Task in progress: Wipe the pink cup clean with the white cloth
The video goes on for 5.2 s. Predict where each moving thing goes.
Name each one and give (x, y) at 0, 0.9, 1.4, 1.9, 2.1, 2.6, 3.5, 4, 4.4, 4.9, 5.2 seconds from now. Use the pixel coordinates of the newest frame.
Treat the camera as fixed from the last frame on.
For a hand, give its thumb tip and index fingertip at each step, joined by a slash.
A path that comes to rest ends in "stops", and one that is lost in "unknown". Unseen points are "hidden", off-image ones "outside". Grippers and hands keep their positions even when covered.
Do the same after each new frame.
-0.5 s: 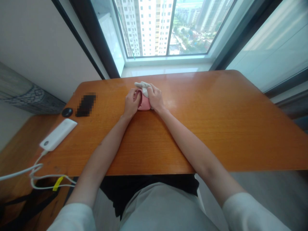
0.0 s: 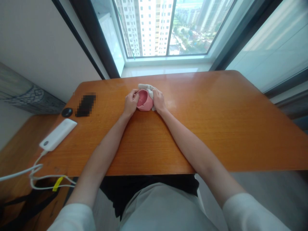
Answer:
pink cup: (144, 100) (136, 97) (129, 94) hidden hidden hidden (141, 104) (142, 106) (137, 102) (134, 98) (130, 95)
white cloth: (149, 90) (140, 89) (133, 89) (127, 89) (126, 89) (132, 90) (143, 92) (144, 93) (137, 92) (136, 90) (134, 91)
left hand: (139, 94)/(141, 93) (136, 91)/(137, 92) (132, 91)/(130, 90) unknown
right hand: (153, 87)/(146, 89) (141, 96)/(138, 83) (133, 102)/(133, 85) (129, 106)/(125, 91) (128, 107)/(124, 93) (134, 101)/(131, 87) (147, 95)/(140, 82) (148, 96)/(141, 81) (141, 96)/(134, 83) (139, 98)/(136, 84) (136, 99)/(133, 84)

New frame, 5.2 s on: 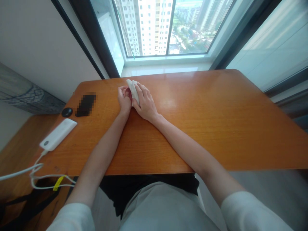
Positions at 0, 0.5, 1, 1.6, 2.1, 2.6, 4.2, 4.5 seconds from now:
pink cup: (129, 95) (127, 94) (129, 94) (139, 98) (143, 105) (143, 104) (140, 103) (140, 104)
white cloth: (133, 90) (134, 91) (134, 92) (145, 89) (144, 94) stops

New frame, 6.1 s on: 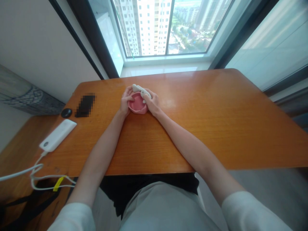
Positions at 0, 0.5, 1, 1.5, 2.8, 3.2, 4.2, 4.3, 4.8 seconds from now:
pink cup: (138, 103) (138, 106) (138, 101) (137, 100) (142, 103) (138, 99) (141, 103) (141, 103) (131, 97)
left hand: (136, 98)/(135, 90) (137, 100)/(137, 90) (132, 97)/(130, 95) (133, 96)/(131, 93) (137, 96)/(134, 96) (132, 95)/(133, 97) (138, 101)/(137, 93) (138, 100)/(137, 93) (126, 97)/(122, 93)
right hand: (141, 93)/(138, 90) (142, 95)/(137, 97) (142, 94)/(139, 86) (141, 95)/(140, 86) (144, 93)/(141, 92) (142, 94)/(140, 87) (143, 94)/(141, 91) (143, 94)/(141, 90) (137, 94)/(138, 85)

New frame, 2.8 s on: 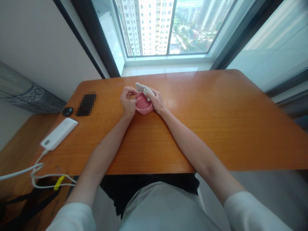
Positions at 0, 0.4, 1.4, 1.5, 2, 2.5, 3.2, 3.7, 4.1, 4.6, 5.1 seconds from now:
pink cup: (143, 103) (139, 99) (142, 102) (142, 103) (133, 97) (125, 94) (148, 105) (135, 98) (124, 94) (141, 100) (143, 101)
white cloth: (146, 90) (146, 89) (147, 92) (146, 91) (141, 88) (134, 91) (147, 90) (142, 88) (132, 93) (149, 91) (150, 91)
left hand: (138, 96)/(135, 95) (133, 95)/(135, 96) (140, 100)/(139, 93) (140, 99)/(139, 92) (127, 97)/(123, 93) (122, 95)/(118, 91) (143, 103)/(148, 96) (130, 97)/(130, 91) (123, 92)/(120, 90) (138, 95)/(138, 91) (140, 97)/(141, 93)
right hand: (146, 93)/(142, 92) (144, 94)/(142, 86) (145, 93)/(142, 90) (145, 93)/(142, 90) (138, 93)/(140, 84) (129, 100)/(138, 85) (147, 87)/(141, 88) (142, 90)/(139, 82) (131, 100)/(135, 86) (149, 89)/(145, 86) (150, 86)/(144, 87)

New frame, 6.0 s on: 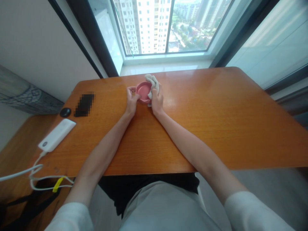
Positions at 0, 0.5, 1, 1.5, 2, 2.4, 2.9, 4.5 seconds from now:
pink cup: (144, 92) (142, 100) (133, 93) (143, 101) (132, 94) (139, 98) (142, 103) (140, 101)
white cloth: (153, 84) (144, 88) (141, 89) (148, 91) (141, 91) (144, 90) (144, 90) (138, 87)
left hand: (141, 94)/(134, 89) (140, 95)/(137, 91) (132, 93)/(130, 89) (140, 97)/(143, 93) (131, 93)/(130, 90) (137, 96)/(136, 90) (137, 99)/(137, 92) (134, 95)/(130, 88)
right hand: (153, 88)/(154, 77) (146, 89)/(141, 84) (137, 96)/(145, 83) (147, 95)/(142, 85) (136, 97)/(144, 84) (144, 95)/(141, 85) (143, 93)/(139, 89) (143, 89)/(139, 88)

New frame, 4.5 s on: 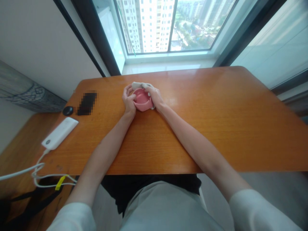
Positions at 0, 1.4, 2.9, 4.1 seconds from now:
pink cup: (142, 100) (149, 100) stops
white cloth: (141, 86) hidden (152, 127) (163, 143)
left hand: (136, 94)/(132, 86) (145, 98)/(148, 91) (127, 115)/(133, 108) (128, 160)/(133, 157)

